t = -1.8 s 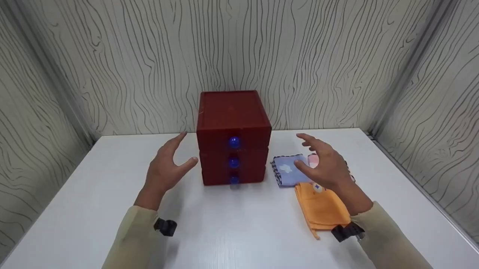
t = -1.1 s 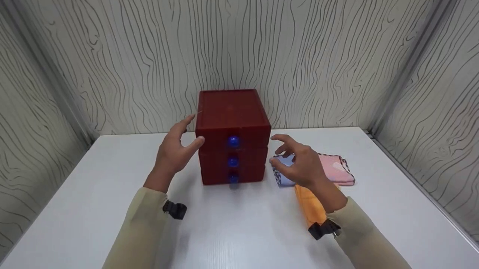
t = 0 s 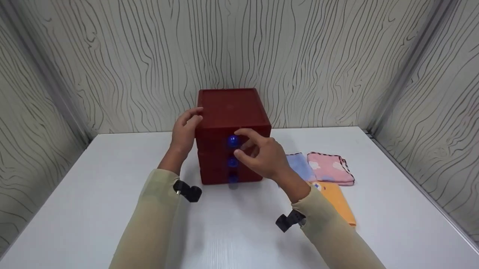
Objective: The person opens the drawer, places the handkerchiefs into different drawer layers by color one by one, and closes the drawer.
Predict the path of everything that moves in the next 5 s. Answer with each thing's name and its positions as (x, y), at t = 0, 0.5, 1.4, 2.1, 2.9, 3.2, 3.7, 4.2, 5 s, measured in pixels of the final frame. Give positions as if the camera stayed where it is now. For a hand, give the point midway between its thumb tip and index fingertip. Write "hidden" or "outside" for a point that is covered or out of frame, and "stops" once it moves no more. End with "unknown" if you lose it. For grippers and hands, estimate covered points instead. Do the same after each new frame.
red drawer with blue knob: (234, 137) (233, 137) (233, 141) (234, 148) (235, 159) (235, 163) (236, 169) (237, 174) (237, 186)
right hand: (241, 150) (235, 147) (237, 151) (237, 158) (239, 170) (239, 175) (240, 181) (241, 188) (241, 202)

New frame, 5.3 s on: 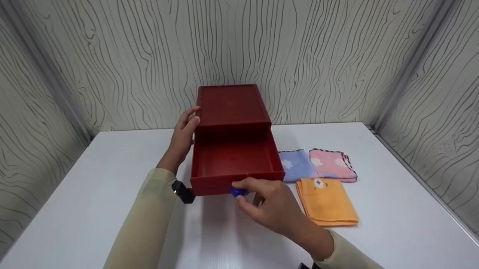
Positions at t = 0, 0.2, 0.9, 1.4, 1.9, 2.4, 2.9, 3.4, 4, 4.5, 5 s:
folded orange handkerchief: (327, 202) (327, 202) (327, 202) (327, 202) (327, 202) (327, 202) (311, 203) (310, 203) (312, 197) (312, 195) (305, 192)
right hand: (241, 200) (243, 201) (255, 240) (280, 224) (300, 216) (306, 216) (310, 218) (310, 222) (311, 217) (312, 214) (310, 205)

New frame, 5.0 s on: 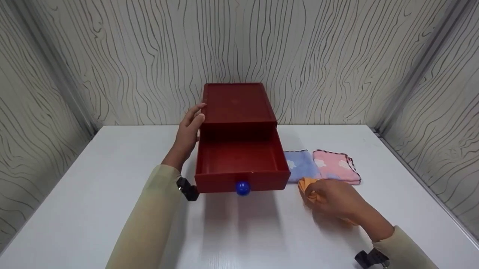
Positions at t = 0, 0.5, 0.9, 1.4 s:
right hand: (313, 206) (316, 197) (320, 188) (317, 184)

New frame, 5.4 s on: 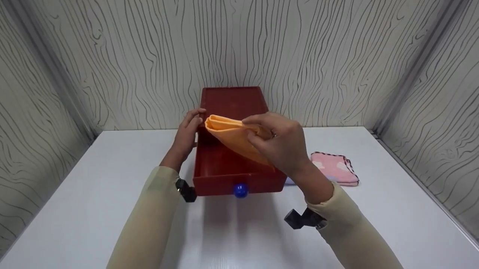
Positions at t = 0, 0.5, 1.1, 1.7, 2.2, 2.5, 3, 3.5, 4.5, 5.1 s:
folded orange handkerchief: (240, 140) (236, 145) (233, 149) (232, 153) (232, 154) (231, 152) (231, 149) (235, 151) (239, 153) (239, 153)
right hand: (251, 133) (247, 140) (244, 146) (243, 151) (243, 153) (244, 152) (249, 148) (249, 157) (244, 156) (243, 176)

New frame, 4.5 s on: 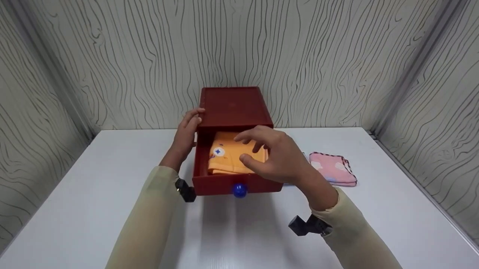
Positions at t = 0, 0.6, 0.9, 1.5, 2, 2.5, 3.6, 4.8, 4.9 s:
red drawer with blue knob: (239, 185) (239, 185) (239, 185) (239, 185) (239, 185) (239, 184) (239, 183) (238, 174) (238, 173)
right hand: (243, 156) (242, 175) (243, 182) (241, 191) (241, 193) (243, 201) (238, 200) (238, 188) (238, 187)

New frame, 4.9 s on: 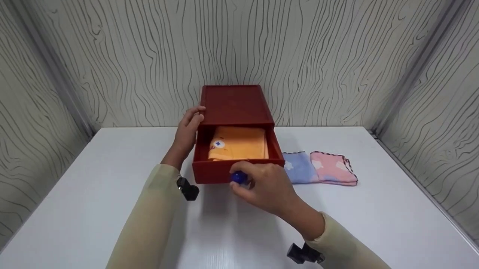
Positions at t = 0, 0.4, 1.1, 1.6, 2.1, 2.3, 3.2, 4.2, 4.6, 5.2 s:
red drawer with blue knob: (239, 172) (239, 167) (240, 160) (240, 156) (239, 154) (239, 152) (238, 146) (237, 138) stops
right hand: (239, 186) (238, 180) (239, 173) (240, 168) (240, 166) (239, 164) (238, 157) (237, 149) stops

